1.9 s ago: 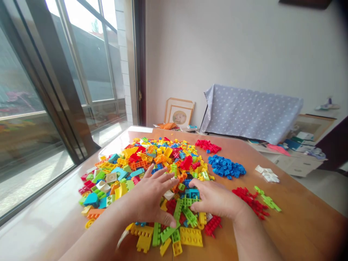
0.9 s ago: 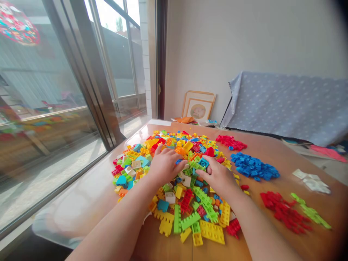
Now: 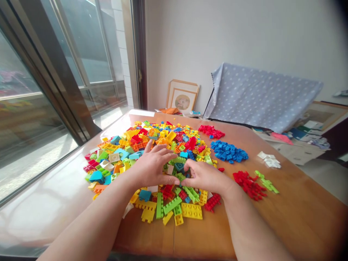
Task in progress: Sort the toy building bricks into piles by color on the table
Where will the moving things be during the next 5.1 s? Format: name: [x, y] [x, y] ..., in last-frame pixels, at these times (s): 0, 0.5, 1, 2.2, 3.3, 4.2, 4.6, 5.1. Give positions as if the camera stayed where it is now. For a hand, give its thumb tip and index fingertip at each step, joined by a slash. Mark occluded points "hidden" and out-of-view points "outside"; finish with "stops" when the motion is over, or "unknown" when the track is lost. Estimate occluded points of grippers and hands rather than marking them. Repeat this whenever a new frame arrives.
left hand: [178, 183]/[179, 158] [170, 166]/[172, 153] [165, 152]/[169, 144] [130, 122]/[132, 121] [182, 177]/[195, 172] [180, 167]/[186, 166] [181, 166]/[183, 166] [182, 160]/[186, 159]
right hand: [184, 183]/[186, 173] [192, 165]/[192, 166] [201, 179]/[199, 179] [182, 169]/[182, 170] [191, 161]/[190, 153] [202, 158]/[200, 158] [202, 184]/[206, 181] [203, 167]/[201, 166]

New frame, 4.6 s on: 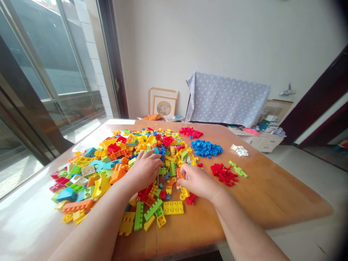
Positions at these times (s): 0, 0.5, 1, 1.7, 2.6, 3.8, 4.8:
white square brick: hidden hidden hidden hidden hidden [182, 157] [168, 156]
left hand: [160, 167]/[163, 168] [160, 162]/[164, 161] [162, 165]/[166, 165] [165, 155]/[169, 155] [157, 158]/[156, 149] [154, 153]/[157, 150] [153, 150]/[163, 151]
right hand: [181, 181]/[184, 178] [180, 165]/[179, 164] [179, 188]/[178, 189] [177, 164]/[177, 165] [192, 158]/[191, 158] [187, 155]/[187, 151] [173, 156]/[174, 154]

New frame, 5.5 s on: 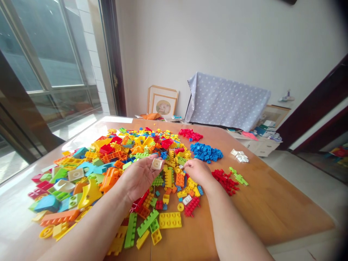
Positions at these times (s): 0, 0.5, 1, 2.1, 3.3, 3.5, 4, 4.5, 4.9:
white square brick: [157, 165] [156, 164] [157, 164] [164, 169] [161, 163] [158, 160] [161, 169] stops
small white brick: hidden [179, 163] [179, 166] [166, 166] [173, 171] [178, 174] stops
left hand: [156, 159]/[155, 154] [154, 159]/[155, 154] [155, 162]/[155, 153] [169, 174]/[169, 161] [165, 164]/[164, 155] [164, 160]/[162, 155] [166, 164]/[167, 158] [161, 158]/[161, 154] [159, 157]/[159, 154]
right hand: [188, 167]/[185, 170] [182, 165]/[181, 163] [181, 165]/[183, 168] [172, 164]/[171, 169] [178, 164]/[178, 164] [184, 164]/[184, 166] [191, 161]/[191, 165] [202, 166]/[202, 170] [196, 165]/[192, 163]

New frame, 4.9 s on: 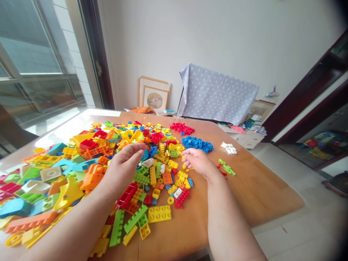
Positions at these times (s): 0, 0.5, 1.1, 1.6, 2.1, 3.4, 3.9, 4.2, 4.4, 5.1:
left hand: [147, 151]/[147, 148] [147, 151]/[147, 149] [145, 149]/[145, 148] [143, 147]/[142, 147] [145, 148]/[144, 149] [158, 165]/[160, 164] [137, 145]/[137, 145] [117, 137]/[119, 138] [117, 137]/[119, 138] [113, 135]/[115, 138]
right hand: [186, 158]/[183, 157] [189, 159]/[191, 165] [180, 162]/[181, 165] [175, 181]/[172, 172] [172, 180]/[173, 173] [159, 165]/[159, 167] [192, 144]/[191, 146] [185, 150]/[185, 152] unknown

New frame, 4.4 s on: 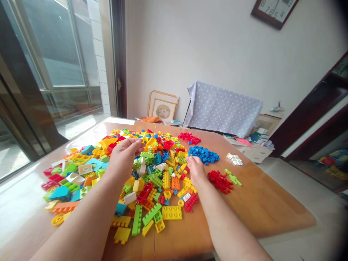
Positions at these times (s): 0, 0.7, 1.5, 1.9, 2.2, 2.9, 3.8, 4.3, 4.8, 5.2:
long thin blue brick: hidden hidden [193, 166] hidden hidden hidden [192, 175] stops
left hand: [142, 141]/[142, 143] [141, 140]/[140, 142] [141, 141]/[141, 143] [142, 142]/[142, 143] [144, 142]/[143, 144] [145, 142]/[144, 144] [137, 139]/[136, 141] [131, 137]/[129, 139] [122, 135]/[121, 136] [100, 131]/[106, 131]

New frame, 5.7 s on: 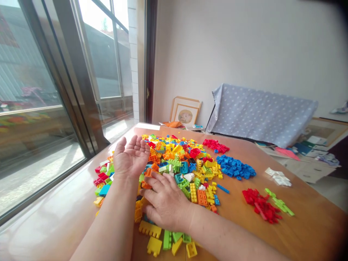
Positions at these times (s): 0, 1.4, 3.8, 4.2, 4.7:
left hand: [126, 138]/[135, 137] [125, 140]/[132, 142] [150, 144]/[149, 144] [147, 143]/[147, 145] [146, 145]/[144, 146]
right hand: [145, 208]/[142, 194] [160, 171]/[158, 160] [166, 148]/[167, 140] [165, 151]/[166, 143] [157, 176]/[153, 166]

